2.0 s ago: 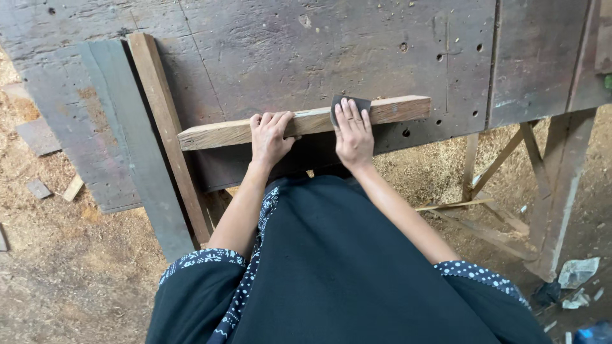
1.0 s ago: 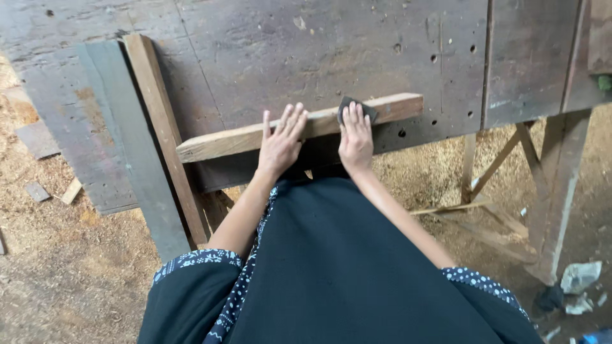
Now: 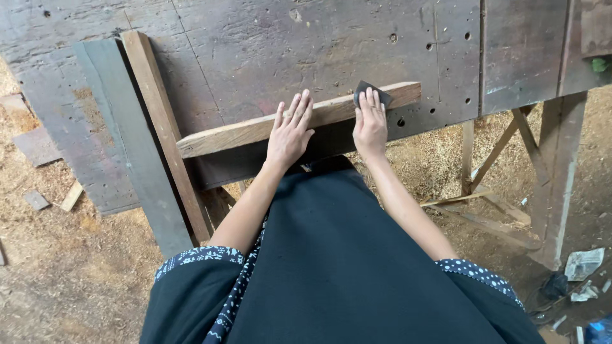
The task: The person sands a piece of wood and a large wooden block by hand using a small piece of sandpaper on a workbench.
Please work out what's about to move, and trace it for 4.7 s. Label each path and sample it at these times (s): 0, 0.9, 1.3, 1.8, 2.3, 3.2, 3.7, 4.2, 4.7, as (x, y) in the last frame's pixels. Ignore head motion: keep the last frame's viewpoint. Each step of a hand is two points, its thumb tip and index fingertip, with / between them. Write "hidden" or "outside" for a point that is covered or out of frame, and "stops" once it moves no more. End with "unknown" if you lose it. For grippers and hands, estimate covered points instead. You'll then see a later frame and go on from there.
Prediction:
small dark sandpaper piece: (372, 97) (337, 102) (345, 96) (350, 94) (383, 86) (359, 101) (359, 105) (398, 92) (378, 100)
left hand: (312, 133)/(310, 99) (301, 134)/(301, 99) (301, 136)/(297, 100) (298, 134)/(298, 100) (301, 134)/(302, 99) (290, 132)/(294, 108) (291, 132)/(294, 108) (290, 133)/(295, 107) (297, 133)/(297, 108)
right hand: (360, 108)/(362, 93) (332, 122)/(327, 100) (333, 113)/(332, 96) (346, 110)/(339, 94) (371, 94)/(370, 83) (351, 114)/(348, 103) (354, 118)/(349, 110) (388, 102)/(386, 92) (370, 113)/(365, 102)

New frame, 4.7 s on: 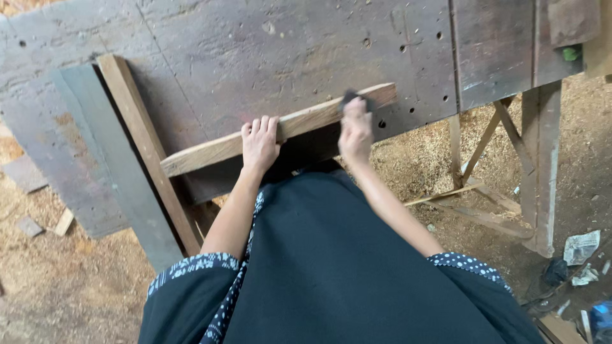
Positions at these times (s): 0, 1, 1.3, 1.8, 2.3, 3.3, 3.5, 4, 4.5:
long tapered wooden piece: (280, 129) (285, 127) (284, 129) (268, 130) stops
small dark sandpaper piece: (355, 103) (379, 94) (350, 110) (348, 100) (328, 108) (331, 111) (366, 91) (344, 104) (347, 102)
left hand: (278, 142)/(276, 118) (279, 142)/(281, 117) (289, 143)/(289, 110) (301, 149)/(297, 116) (305, 156)/(300, 116) (305, 159)/(303, 118) (301, 156)/(300, 117) (291, 142)/(292, 112) (287, 141)/(292, 112)
right hand: (348, 117)/(343, 106) (375, 110)/(374, 101) (347, 122)/(341, 112) (340, 113)/(338, 102) (328, 123)/(321, 113) (331, 126)/(324, 115) (358, 106)/(357, 98) (336, 118)/(335, 111) (341, 113)/(337, 112)

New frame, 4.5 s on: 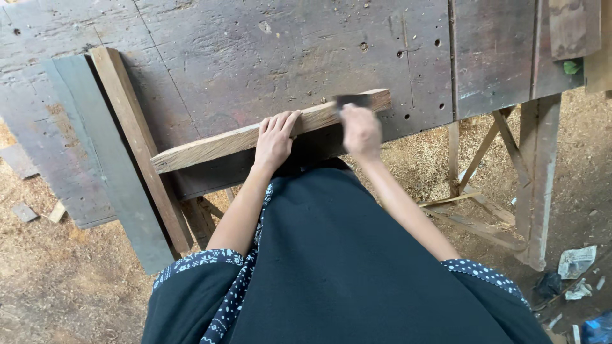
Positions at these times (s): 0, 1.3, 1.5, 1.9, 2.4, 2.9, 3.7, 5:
small dark sandpaper piece: (352, 104) (335, 113) (370, 101) (349, 101) (369, 98) (335, 111) (365, 101) (370, 93)
left hand: (289, 139)/(296, 110) (288, 138)/(297, 110) (288, 138)/(296, 111) (294, 146)/(303, 117) (296, 151)/(301, 115) (294, 154)/(300, 117) (296, 147)/(293, 114) (279, 134)/(290, 106)
right hand: (345, 114)/(342, 113) (335, 121)/(332, 120) (360, 111)/(357, 111) (344, 114)/(340, 104) (352, 107)/(355, 96) (332, 121)/(326, 110) (357, 111)/(353, 103) (357, 103)/(359, 99)

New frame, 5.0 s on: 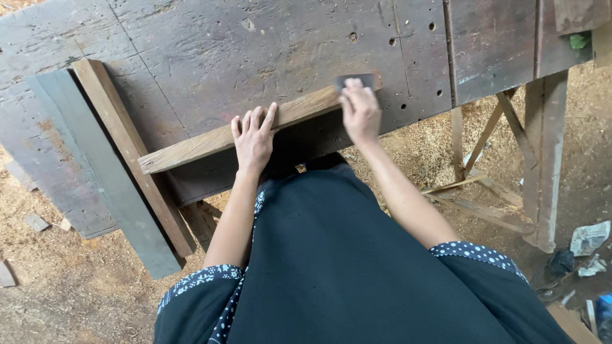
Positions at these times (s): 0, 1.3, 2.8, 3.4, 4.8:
small dark sandpaper piece: (355, 84) (358, 74) (346, 93) (339, 90) (350, 94)
left hand: (265, 134)/(273, 105) (267, 123)/(267, 98) (270, 133)/(270, 110) (285, 145)/(282, 116) (278, 144)/(287, 113)
right hand: (341, 96)/(344, 91) (354, 81)/(355, 72) (343, 105)/(343, 101) (339, 106)/(338, 104) (343, 107)/(341, 108)

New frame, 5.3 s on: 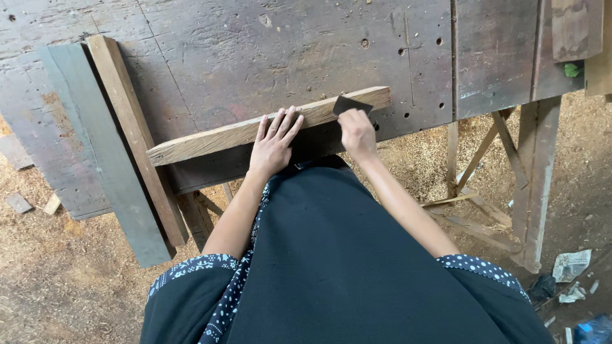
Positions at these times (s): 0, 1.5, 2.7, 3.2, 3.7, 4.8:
small dark sandpaper piece: (352, 107) (382, 101) (363, 107) (371, 95) (387, 90) (365, 99)
left hand: (285, 147)/(300, 116) (305, 153)/(316, 117) stops
right hand: (341, 120)/(341, 121) (370, 114)/(367, 116) (353, 118)/(352, 122) (361, 108)/(359, 109) (375, 96)/(372, 102) (360, 114)/(356, 119)

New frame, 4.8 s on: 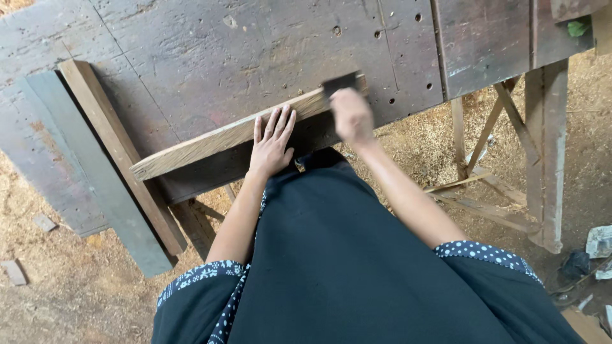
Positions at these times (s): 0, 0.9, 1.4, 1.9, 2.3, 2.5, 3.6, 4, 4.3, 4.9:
small dark sandpaper piece: (339, 86) (375, 73) (374, 72) (329, 99) (329, 92) (365, 71) (341, 82) (327, 93) (352, 80) (331, 98)
right hand: (336, 103)/(333, 108) (363, 78)/(362, 81) (366, 77)/(369, 77) (318, 109)/(319, 114) (322, 107)/(324, 106) (354, 87)/(355, 86) (335, 100)/(337, 85) (321, 108)/(320, 112) (336, 96)/(337, 100) (322, 112)/(324, 113)

